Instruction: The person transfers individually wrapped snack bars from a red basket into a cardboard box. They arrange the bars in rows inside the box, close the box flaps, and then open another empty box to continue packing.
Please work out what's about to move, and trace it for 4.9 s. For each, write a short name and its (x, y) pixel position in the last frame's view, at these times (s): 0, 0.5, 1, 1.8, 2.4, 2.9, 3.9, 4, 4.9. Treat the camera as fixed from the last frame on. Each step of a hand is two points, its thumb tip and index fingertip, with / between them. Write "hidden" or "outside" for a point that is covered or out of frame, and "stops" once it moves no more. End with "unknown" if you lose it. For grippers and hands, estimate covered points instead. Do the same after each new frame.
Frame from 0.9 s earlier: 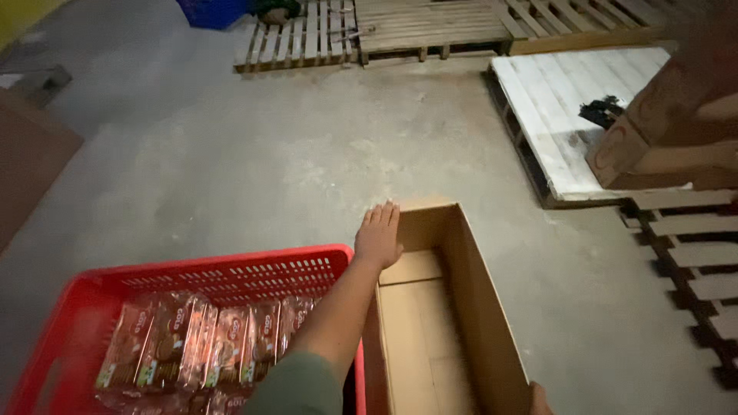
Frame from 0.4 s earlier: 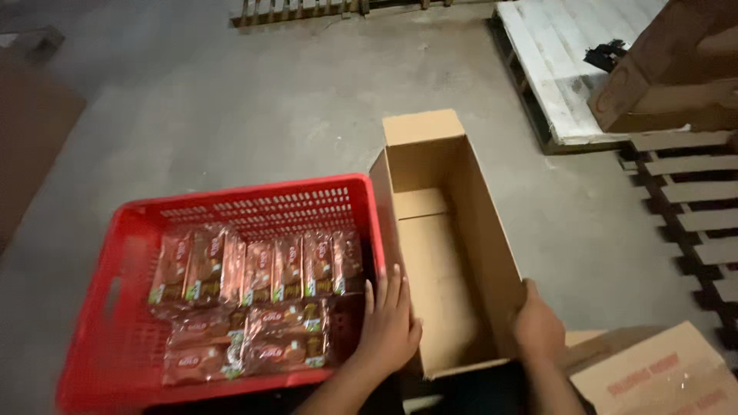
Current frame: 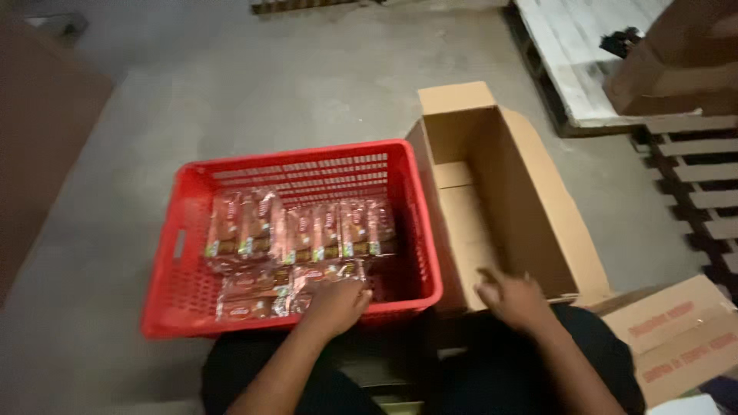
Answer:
open cardboard box: (490, 207) (509, 204) stops
shiny copper wrapped snack pack: (243, 225) (243, 225) (243, 225) (260, 223) (268, 241) (284, 245) (431, 193) (460, 167) (481, 124)
left hand: (372, 299)/(364, 303) (365, 306)/(358, 315) (224, 239)/(228, 235) (236, 225)/(224, 218) (235, 234)/(231, 247) (254, 236)/(255, 251) (378, 197)/(358, 178) (409, 171)/(388, 151) (460, 133)/(445, 114)
right hand: (483, 296)/(485, 278) (486, 315)/(492, 312) (392, 280)/(387, 275) (270, 265)/(283, 271) (290, 237)/(301, 225) (301, 241)/(314, 246) (473, 219)/(493, 181) (496, 198)/(521, 157) (497, 161)/(505, 130)

